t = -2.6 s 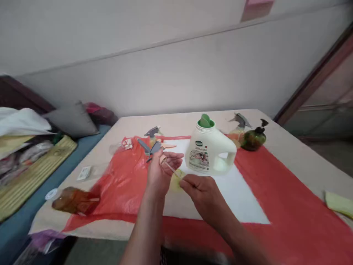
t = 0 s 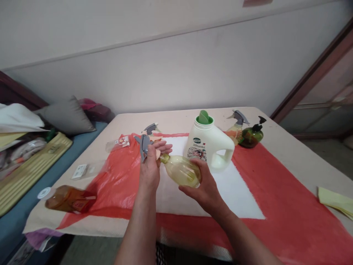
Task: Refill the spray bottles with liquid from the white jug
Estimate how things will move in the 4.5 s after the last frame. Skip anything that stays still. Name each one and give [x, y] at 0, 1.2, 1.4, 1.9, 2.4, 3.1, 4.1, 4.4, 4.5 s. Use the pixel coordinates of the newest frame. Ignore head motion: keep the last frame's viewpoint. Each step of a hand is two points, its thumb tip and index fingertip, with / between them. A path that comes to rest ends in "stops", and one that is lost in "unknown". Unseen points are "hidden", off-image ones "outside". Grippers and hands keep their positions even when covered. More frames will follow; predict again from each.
yellow translucent bottle: [182, 171] [185, 171] [186, 171] [182, 178] [178, 181] [177, 177] [177, 178] [179, 179] [179, 181]
grey spray head with orange trigger: [146, 147] [154, 146] [155, 146] [155, 145] [152, 145] stops
left hand: [149, 143]/[164, 143] [163, 145]/[175, 146] [166, 147]/[176, 148] [165, 150]/[176, 153] [160, 149]/[171, 153] [159, 148]/[163, 156] [161, 149]/[167, 156] stops
right hand: [180, 185]/[190, 162] [182, 185]/[194, 161] [183, 185]/[193, 161] [191, 169]/[187, 163] [185, 182]/[181, 169] [171, 193]/[186, 165] [187, 173]/[180, 169] [180, 184]/[182, 173] [184, 180]/[179, 176]

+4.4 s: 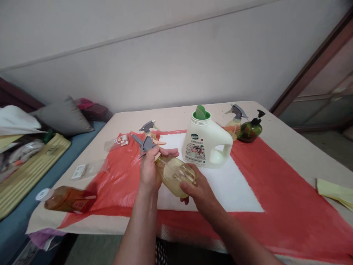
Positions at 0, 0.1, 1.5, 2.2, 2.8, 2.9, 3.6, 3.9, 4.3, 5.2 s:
yellow translucent bottle: [176, 176] [176, 177] [191, 169] [214, 168] [251, 143] [245, 143] [241, 143] stops
grey spray head with orange trigger: [148, 145] [148, 145] [172, 132] [229, 130] [276, 127] [265, 129] [251, 128] stops
pink translucent bottle: hidden hidden [149, 157] [149, 157] [149, 157] [149, 157] [149, 157] [149, 157] [150, 158] [170, 168]
left hand: [159, 146]/[164, 154] [160, 146]/[165, 154] [193, 173]/[187, 145] [212, 173]/[197, 141] [191, 155]/[190, 151] [191, 155]/[191, 151] [174, 150]/[174, 145] [143, 148]/[135, 147] [148, 146]/[144, 147] [141, 141]/[150, 148]
right hand: [177, 181]/[180, 170] [181, 177]/[177, 173] [205, 158]/[179, 167] [221, 165]/[218, 147] [249, 140]/[261, 136] [244, 140]/[254, 136] [262, 136]/[275, 132] [253, 135]/[261, 129] [191, 158]/[190, 157] [170, 183]/[178, 158]

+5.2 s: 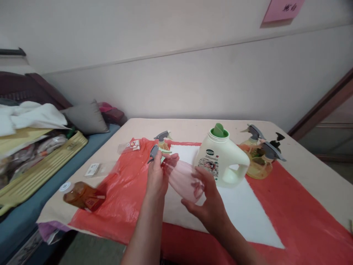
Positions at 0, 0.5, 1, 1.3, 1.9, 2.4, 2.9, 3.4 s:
pink translucent bottle: [185, 180] [181, 186] [183, 185] [190, 196] [190, 185] [186, 190] stops
grey spray head with green trigger: [156, 152] [157, 151] [158, 153] [169, 155] [143, 155] [131, 157] [136, 156] [138, 156]
left hand: [160, 150]/[167, 157] [161, 150]/[167, 157] [166, 151]/[172, 157] [177, 156]/[181, 164] [148, 149]/[155, 154] [134, 150]/[142, 153] [140, 150]/[146, 154] [142, 150]/[149, 154]
right hand: [185, 196]/[194, 172] [194, 183]/[186, 175] [186, 201]/[190, 170] [195, 195]/[188, 175] [191, 199]/[193, 175] [186, 199]/[191, 180] [234, 169]/[231, 170] [235, 155]/[226, 151]

